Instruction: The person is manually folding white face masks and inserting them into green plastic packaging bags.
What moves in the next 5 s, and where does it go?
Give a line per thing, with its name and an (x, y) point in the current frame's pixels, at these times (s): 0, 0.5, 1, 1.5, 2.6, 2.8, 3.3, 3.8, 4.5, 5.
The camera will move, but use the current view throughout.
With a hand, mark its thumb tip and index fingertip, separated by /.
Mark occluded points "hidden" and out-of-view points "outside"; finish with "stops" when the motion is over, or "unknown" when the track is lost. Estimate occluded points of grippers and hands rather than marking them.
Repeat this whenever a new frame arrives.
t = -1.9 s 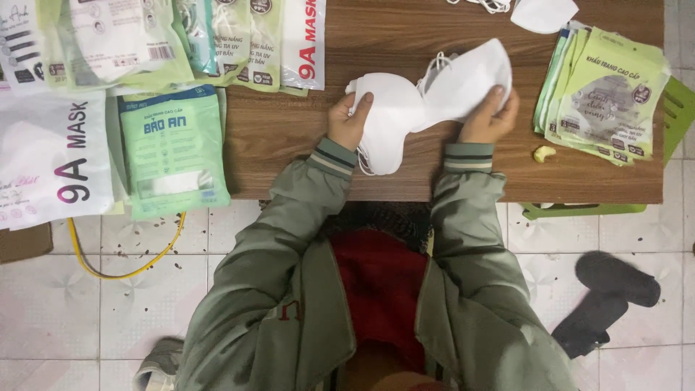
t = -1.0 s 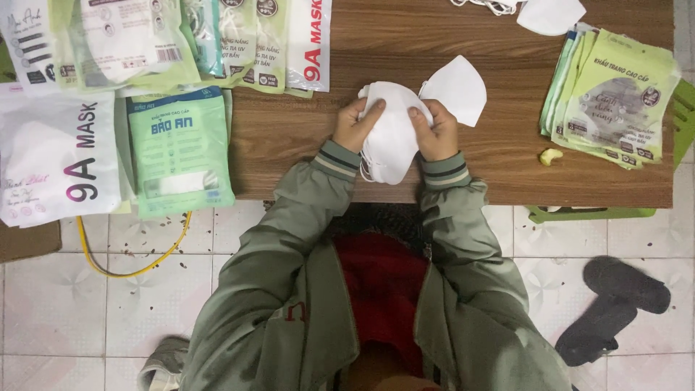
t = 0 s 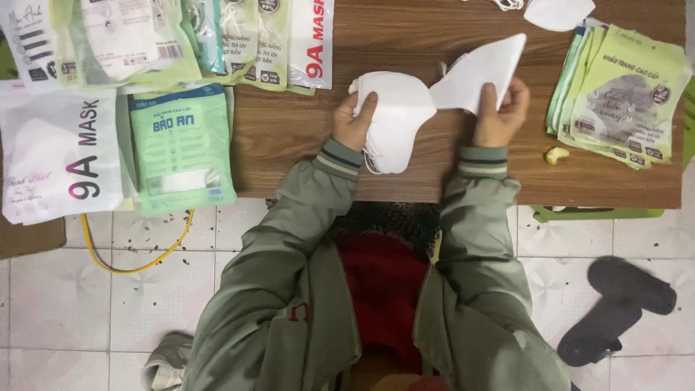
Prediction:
stack of folded white masks: (391, 119) (391, 128) (389, 123) (401, 131) (406, 120) (403, 133) (404, 129) (403, 130) (408, 113) (389, 130)
single white face mask: (480, 76) (398, 126) hidden hidden hidden hidden hidden hidden hidden hidden
left hand: (374, 93)/(376, 88) (372, 93)/(383, 99) (373, 97)/(367, 85) (353, 95)/(374, 87) (368, 119)/(367, 91) (367, 126)/(363, 94) (370, 121)/(371, 101) (366, 115)/(372, 98) (357, 112)/(374, 101) (389, 123)/(379, 89)
right hand: (490, 83)/(511, 76) (410, 119)/(430, 82) (417, 128)/(425, 99) (407, 129)/(405, 116) (390, 104)/(394, 88) (396, 125)/(401, 109) (397, 121)/(405, 104) (398, 123)/(408, 105) (411, 126)/(423, 109) (400, 128)/(413, 108)

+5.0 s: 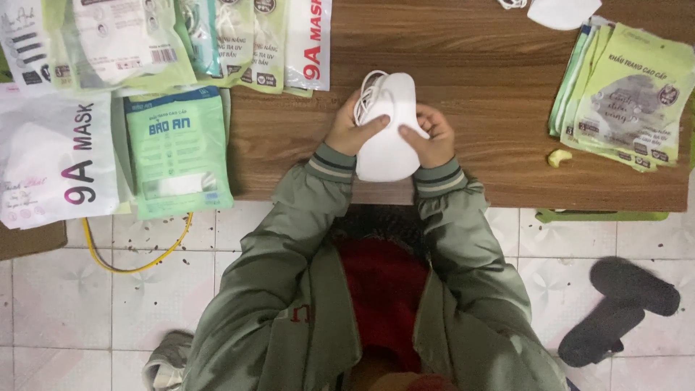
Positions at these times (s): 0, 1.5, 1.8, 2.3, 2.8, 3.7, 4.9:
left hand: (388, 121)/(378, 86) (365, 96)/(369, 84) (366, 96)/(369, 84) (370, 97)/(372, 84) (364, 97)/(355, 87) (367, 96)/(367, 85) (368, 95)/(374, 88)
right hand: (400, 126)/(412, 105) (424, 126)/(415, 118) (424, 127)/(416, 117) (430, 121)/(422, 114) (421, 129)/(420, 114) (423, 126)/(420, 115) (412, 138)/(413, 116)

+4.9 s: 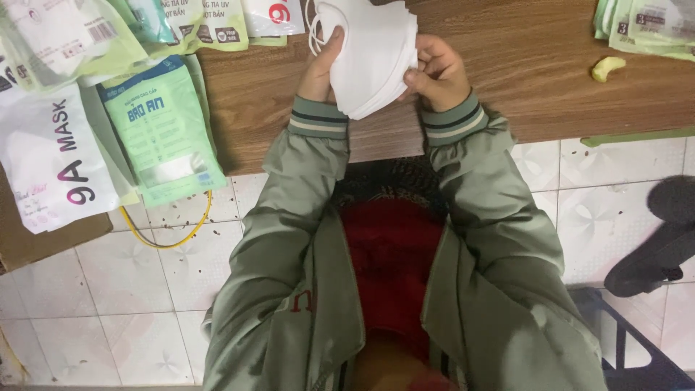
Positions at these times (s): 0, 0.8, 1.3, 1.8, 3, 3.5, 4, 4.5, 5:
stack of folded white masks: (371, 56) (370, 55) (371, 54) (371, 55) (371, 55) (376, 55) (375, 49) (386, 51) (380, 51)
left hand: (342, 28)/(352, 17) (341, 28)/(354, 20) (340, 30)/(348, 19) (340, 33)/(345, 21) (341, 30)/(348, 15) (347, 30)/(349, 14) (349, 31)/(347, 14) (388, 46)/(350, 12) (378, 47)/(344, 13)
right hand: (405, 75)/(404, 46) (402, 71)/(412, 17) (408, 58)/(417, 13) (407, 59)/(416, 14) (409, 60)/(408, 30) (418, 55)/(420, 14) (422, 48)/(425, 4) (407, 57)/(426, 14) (399, 57)/(414, 17)

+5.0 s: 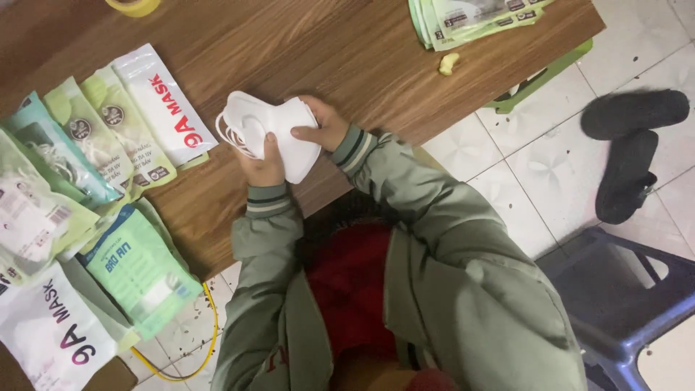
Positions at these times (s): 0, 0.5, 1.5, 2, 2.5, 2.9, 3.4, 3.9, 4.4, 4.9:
stack of folded white masks: (276, 133) (271, 175) (259, 181) (257, 181) (252, 179) (175, 176) (285, 129) (356, 81) stops
green plastic mask bag: hidden hidden hidden hidden (319, 60) (252, 108) (241, 97) (270, 99) (258, 101) (257, 95)
pile of empty green bags: (476, 15) (476, 15) outside outside outside stops
left hand: (275, 130)/(236, 120) (267, 173)/(234, 169) (245, 183)/(220, 173) (245, 183)/(216, 172) (241, 178)/(216, 173) (166, 184)/(127, 186) (278, 136)/(250, 116) (302, 136)/(284, 110) (325, 133)/(288, 105) (333, 127)/(293, 90)
right hand: (290, 131)/(287, 99) (429, 132)/(435, 120) (478, 13)/outside outside (353, 83)/(355, 76) (279, 183)/(260, 154) (304, 134)/(304, 111) (367, 83)/(375, 64) (369, 84)/(379, 65) (364, 83)/(373, 65)

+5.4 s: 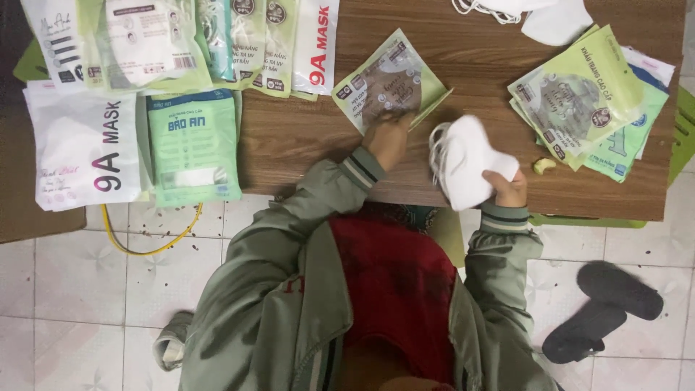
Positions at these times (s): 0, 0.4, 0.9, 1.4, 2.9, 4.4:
stack of folded white masks: (471, 163) (418, 184) (403, 189) (391, 200) (421, 138) (408, 116)
green plastic mask bag: (391, 87) (406, 92) (416, 105) (400, 115) (404, 107) (406, 117)
left hand: (408, 129)/(417, 111) (405, 133)/(408, 134) (406, 138)/(415, 136) (389, 117)/(396, 98) (425, 154)/(441, 139) (447, 177)/(458, 158)
right hand: (482, 170)/(494, 159) (432, 170)/(428, 160) (408, 175)/(400, 159) (400, 182)/(392, 178) (434, 143)/(445, 132) (418, 157)/(433, 127)

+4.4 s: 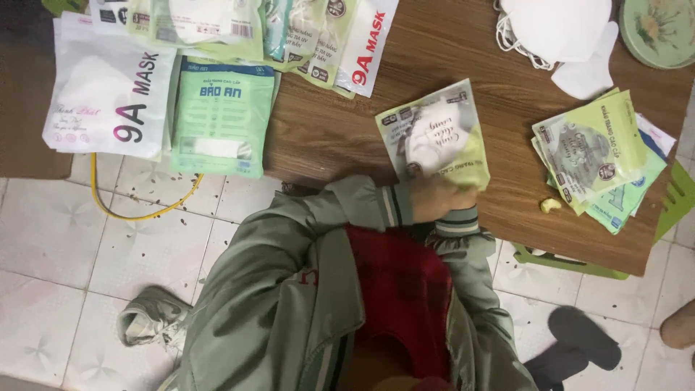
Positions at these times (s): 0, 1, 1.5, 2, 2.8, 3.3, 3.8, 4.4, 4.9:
stack of folded white masks: (437, 136) (252, 153) (203, 130) (208, 126) stops
green plastic mask bag: (434, 136) (265, 141) (207, 121) stops
loose pile of white masks: (559, 30) (559, 30) (559, 30) (559, 30) (559, 30) (549, 24) (541, 18) (541, 55) (491, 105)
left hand: (463, 201)/(478, 185) (250, 168)/(248, 165) (190, 152)/(198, 146) (327, 164)/(308, 140) (420, 158)/(427, 145) (417, 150)/(423, 142) (418, 152)/(424, 146) stops
right hand: (443, 175)/(462, 150) (419, 163)/(416, 142) (409, 174)/(403, 156) (428, 178)/(427, 162) (498, 124)/(502, 119) unknown

